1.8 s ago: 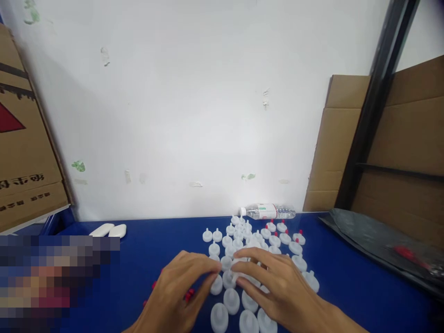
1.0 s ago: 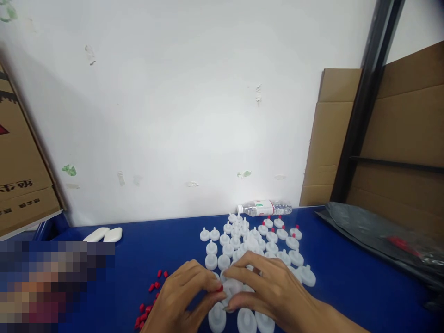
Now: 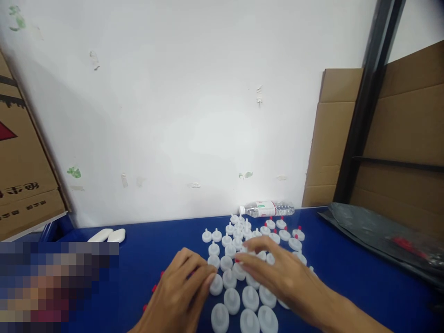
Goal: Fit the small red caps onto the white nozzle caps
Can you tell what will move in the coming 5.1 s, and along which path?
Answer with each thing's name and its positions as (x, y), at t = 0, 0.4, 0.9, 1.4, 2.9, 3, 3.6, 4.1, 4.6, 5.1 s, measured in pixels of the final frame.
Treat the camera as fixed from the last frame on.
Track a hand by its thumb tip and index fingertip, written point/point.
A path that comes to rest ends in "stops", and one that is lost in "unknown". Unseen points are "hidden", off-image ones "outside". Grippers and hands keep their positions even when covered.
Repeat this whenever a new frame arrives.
white nozzle cap: (248, 260) (277, 227) (284, 241) hidden (287, 246) stops
small red cap: (237, 260) (266, 224) (275, 232) (286, 240) stops
white nozzle cap: hidden hidden hidden hidden (239, 282) (238, 283) (237, 297) (236, 305) (268, 234) (275, 243)
small red cap: hidden hidden hidden hidden hidden hidden (225, 292) (244, 255) (257, 231) (274, 234)
left hand: (209, 276)/(220, 278) (189, 254)/(190, 264) (197, 266)/(194, 273) (197, 268)/(195, 273) (223, 286)/(231, 285) (224, 285)/(229, 285) (227, 293)/(228, 307) (225, 295)/(224, 316) (196, 259)/(194, 267) (190, 276)/(188, 282)
right hand: (252, 264)/(236, 255) (276, 225)/(275, 226) (281, 233)/(283, 237) (276, 241)/(278, 245) (235, 289)/(227, 278) (232, 296)/(228, 279) (235, 317)/(231, 296) (234, 321)/(228, 296) (260, 233)/(259, 232) (276, 235)/(275, 239)

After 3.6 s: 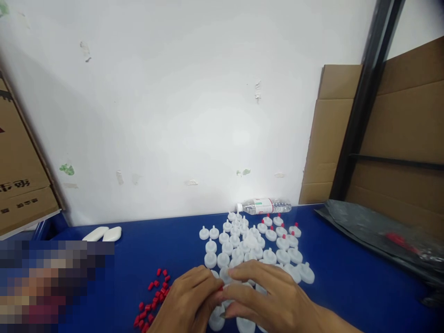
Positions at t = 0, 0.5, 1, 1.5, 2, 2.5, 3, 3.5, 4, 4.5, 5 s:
white nozzle cap: (232, 294) (231, 302) (265, 232) (271, 240) (271, 241) (271, 243) stops
small red cap: (221, 290) (241, 253) (254, 228) (271, 231) (271, 233) (271, 236) stops
white nozzle cap: (262, 227) (262, 227) (262, 227) (262, 227) (262, 227) (262, 230) (240, 269) (238, 281) (237, 274) (235, 277) (231, 286)
small red cap: hidden hidden hidden (190, 275) (192, 262) (197, 263) (206, 270) (216, 277) (227, 284) (223, 284) hidden
left hand: (223, 290)/(223, 304) (221, 293)/(219, 313) (193, 256)/(190, 265) (186, 274)/(185, 279) (191, 261)/(189, 268) (194, 264)/(199, 270) (210, 277)/(223, 271) (218, 290)/(229, 288) (211, 288)/(224, 286) (214, 282)/(220, 290) (212, 289)/(222, 295)
right hand: (231, 314)/(227, 293) (229, 318)/(223, 294) (257, 230)/(256, 229) (272, 232)/(272, 236) (267, 229)/(264, 235) (265, 225)/(262, 228) (240, 268)/(230, 262) (235, 284)/(227, 280) (238, 281)/(230, 278) (243, 281)/(225, 279) (240, 299)/(225, 294)

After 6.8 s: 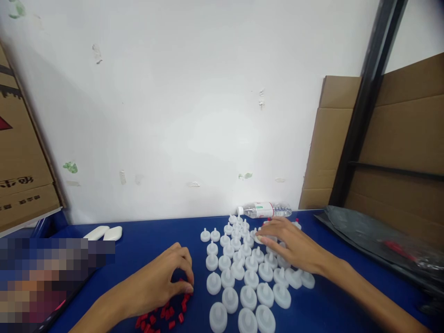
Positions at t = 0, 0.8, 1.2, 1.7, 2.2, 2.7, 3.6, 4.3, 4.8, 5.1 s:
white nozzle cap: (262, 238) (240, 275) (239, 282) (234, 290) (261, 231) hidden hidden hidden (260, 231) (260, 231)
small red cap: hidden hidden hidden (223, 289) (256, 222) hidden hidden hidden (261, 224) (261, 224)
white nozzle cap: hidden hidden hidden hidden hidden hidden hidden (258, 229) (240, 286) (241, 293)
small red cap: hidden hidden hidden hidden hidden hidden (199, 259) (209, 262) (218, 265) (226, 280)
left hand: (195, 288)/(193, 292) (217, 282)/(232, 274) (220, 283)/(232, 279) (220, 289)/(222, 304) (189, 267)/(186, 277) (189, 289)/(188, 301) (191, 260)/(203, 253) (191, 260)/(193, 270) (217, 264)/(221, 267) (227, 277)/(233, 287)
right hand: (261, 241)/(254, 239) (246, 287)/(244, 284) (241, 299)/(244, 297) (245, 304)/(237, 310) (261, 235)/(254, 232) (257, 241)/(266, 253) (260, 236)/(254, 239) (260, 231)/(254, 225) (236, 296)/(228, 287) (237, 304)/(232, 288)

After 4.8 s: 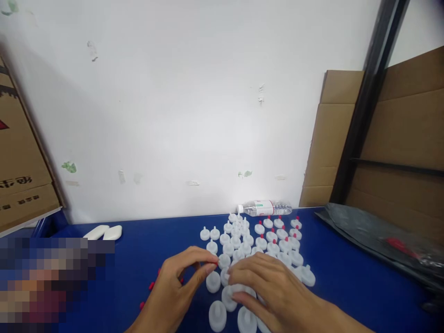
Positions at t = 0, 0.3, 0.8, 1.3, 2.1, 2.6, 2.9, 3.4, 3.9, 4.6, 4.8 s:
white nozzle cap: (239, 285) (240, 292) (233, 289) (234, 292) (264, 225) (261, 228) (263, 228) hidden hidden hidden hidden
small red cap: (217, 264) (225, 278) (224, 283) (223, 285) (255, 215) (256, 224) (262, 219) hidden hidden hidden hidden
left hand: (216, 262)/(221, 266) (226, 276)/(232, 285) (219, 279)/(222, 293) (220, 282)/(223, 300) (195, 251)/(202, 247) (191, 255)/(200, 251) (193, 256)/(201, 257) (191, 259)/(192, 267) (186, 297)/(188, 297) (192, 259)/(194, 266) (196, 253)/(201, 250)
right hand: (235, 295)/(227, 285) (236, 303)/(231, 287) (240, 290)/(233, 303) (238, 297)/(236, 312) (263, 229)/(254, 226) (261, 231)/(252, 229) (263, 228)/(256, 227) (262, 230)/(253, 226) (256, 239)/(247, 236) (242, 219)/(247, 232) (238, 211)/(246, 220)

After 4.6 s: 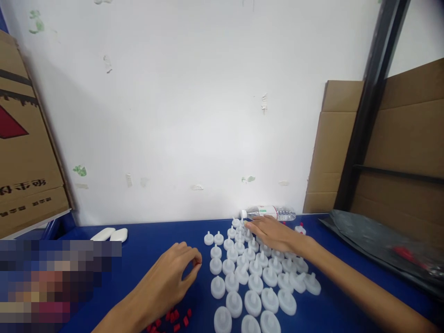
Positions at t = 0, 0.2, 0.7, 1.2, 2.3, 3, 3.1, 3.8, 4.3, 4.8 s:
white nozzle cap: hidden (249, 217) (219, 262) (215, 257) (255, 213) hidden hidden hidden hidden (251, 230)
small red cap: hidden (197, 256) (210, 261) hidden (246, 204) hidden hidden hidden hidden (252, 224)
white nozzle cap: hidden hidden hidden hidden hidden hidden hidden hidden (234, 223) (216, 256)
small red cap: hidden hidden hidden hidden hidden hidden hidden (194, 270) (201, 248) (208, 251)
left hand: (198, 263)/(200, 270) (202, 257)/(207, 255) (207, 264)/(218, 263) (204, 259)/(215, 258) (185, 278)/(186, 282) (183, 281)/(184, 291) (184, 278)/(185, 289) (188, 272)/(191, 281) (199, 248)/(202, 250) (206, 251)/(209, 256)
right hand: (247, 224)/(251, 237) (243, 216)/(250, 225) (227, 269)/(221, 272) (225, 264)/(218, 272) (254, 215)/(242, 208) (245, 220)/(238, 217) (243, 222)/(238, 217) (244, 233)/(244, 226) (230, 229)/(227, 222) (220, 266)/(216, 262)

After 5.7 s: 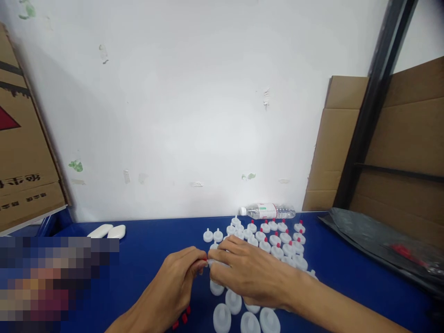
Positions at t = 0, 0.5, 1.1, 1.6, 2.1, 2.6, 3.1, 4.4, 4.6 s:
white nozzle cap: (214, 260) (216, 265) (246, 215) (248, 219) (247, 220) (246, 221) (245, 223) hidden hidden
small red cap: (205, 259) (226, 229) (241, 208) (245, 211) (245, 213) (245, 215) (245, 217) hidden hidden
white nozzle cap: hidden hidden hidden hidden hidden (235, 218) (212, 245) (225, 218) (237, 213)
small red cap: hidden hidden hidden hidden hidden hidden (195, 237) (216, 210) (232, 206)
left hand: (203, 258)/(208, 275) (209, 260)/(202, 285) (195, 261)/(188, 273) (188, 275)/(186, 287) (194, 268)/(193, 278) (202, 246)/(198, 263) (197, 232)/(199, 236) (197, 284)/(189, 287) (195, 308)/(193, 295)
right hand: (236, 273)/(216, 278) (218, 272)/(216, 284) (248, 215)/(238, 213) (243, 229)/(240, 219) (245, 220)/(238, 219) (229, 214)/(231, 221) (206, 259)/(200, 242) (220, 223)/(218, 222) (234, 210)/(237, 221)

